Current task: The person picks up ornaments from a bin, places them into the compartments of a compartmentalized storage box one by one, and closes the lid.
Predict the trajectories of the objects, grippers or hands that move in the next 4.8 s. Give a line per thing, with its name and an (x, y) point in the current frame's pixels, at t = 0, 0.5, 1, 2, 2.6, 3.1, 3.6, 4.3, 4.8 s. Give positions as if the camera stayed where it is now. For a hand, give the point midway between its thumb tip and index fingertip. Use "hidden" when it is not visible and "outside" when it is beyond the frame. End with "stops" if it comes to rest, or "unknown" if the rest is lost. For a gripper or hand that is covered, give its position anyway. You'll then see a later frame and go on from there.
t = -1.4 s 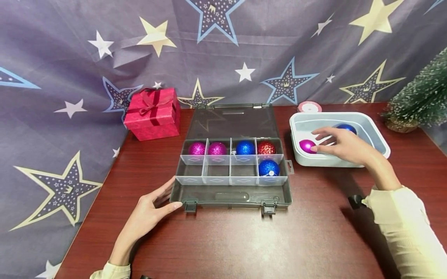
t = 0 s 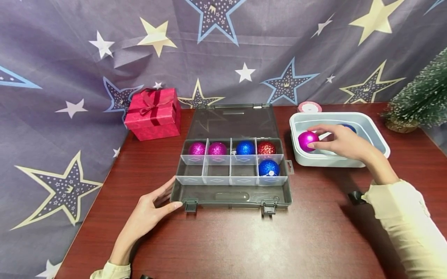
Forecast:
smooth magenta ball ornament: (308, 141) (312, 134) (301, 136) (267, 145) (253, 152) (247, 157) (244, 167) stops
right hand: (304, 139) (309, 132) (299, 135) (265, 143) (250, 150) (244, 156) (243, 157) (276, 145) (325, 138)

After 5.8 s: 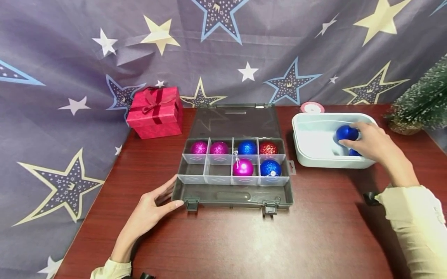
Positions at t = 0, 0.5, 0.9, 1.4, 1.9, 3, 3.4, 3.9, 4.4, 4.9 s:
matte blue ball ornament: (347, 135) (338, 135) (334, 136) (329, 138) (318, 132) (278, 135) (259, 138) (241, 145) (226, 153) (219, 168)
right hand: (341, 133) (333, 132) (328, 133) (320, 135) (312, 131) (273, 135) (255, 138) (235, 144) (219, 152) (217, 157)

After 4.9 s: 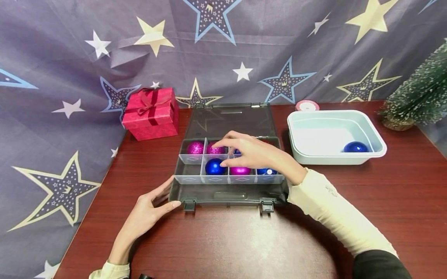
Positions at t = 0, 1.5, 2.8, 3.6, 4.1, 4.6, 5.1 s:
glossy dark blue ball ornament: (355, 148) (355, 148) (334, 147) (319, 132) (297, 133) (274, 135) (253, 139)
right hand: (213, 156) (340, 136) (328, 145) (316, 130) (293, 130) (269, 132) (249, 136)

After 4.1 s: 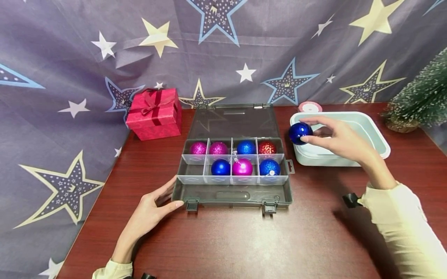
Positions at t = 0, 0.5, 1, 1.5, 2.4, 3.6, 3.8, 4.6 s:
glossy dark blue ball ornament: (300, 133) (277, 135) (256, 139) (237, 145) (206, 155) (194, 169) stops
left hand: (176, 187) (176, 188) (176, 187) (176, 187) (177, 187) (177, 187) (176, 187) (170, 152)
right hand: (296, 131) (272, 133) (252, 136) (231, 143) (200, 154) (199, 150) (209, 144) (260, 107)

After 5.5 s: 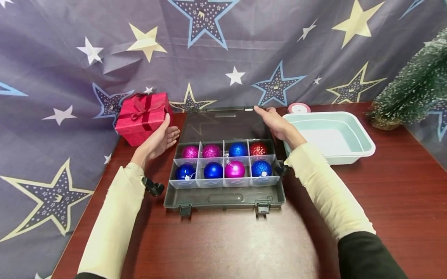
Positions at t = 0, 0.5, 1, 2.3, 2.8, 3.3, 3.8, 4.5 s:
translucent gray storage box lid: (225, 125) (225, 124) (225, 122) (222, 107) (221, 108) (220, 123) (221, 151) (223, 169)
left hand: (170, 122) (171, 122) (170, 120) (158, 116) (152, 121) (149, 132) (152, 161) (166, 184)
right hand: (257, 109) (255, 111) (253, 111) (265, 98) (269, 107) (275, 125) (280, 154) (274, 181)

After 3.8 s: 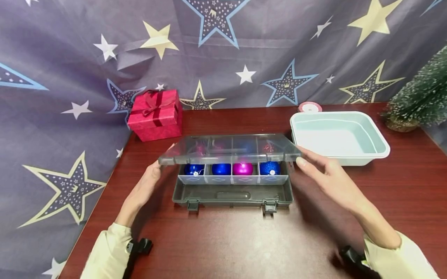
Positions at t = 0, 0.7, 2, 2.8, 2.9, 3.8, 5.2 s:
translucent gray storage box lid: (231, 148) (233, 166) stops
left hand: (163, 156) (176, 179) (177, 184) (179, 188) (180, 188) (180, 185) (180, 184)
right hand: (291, 153) (284, 180) (282, 187) (279, 193) (276, 192) stops

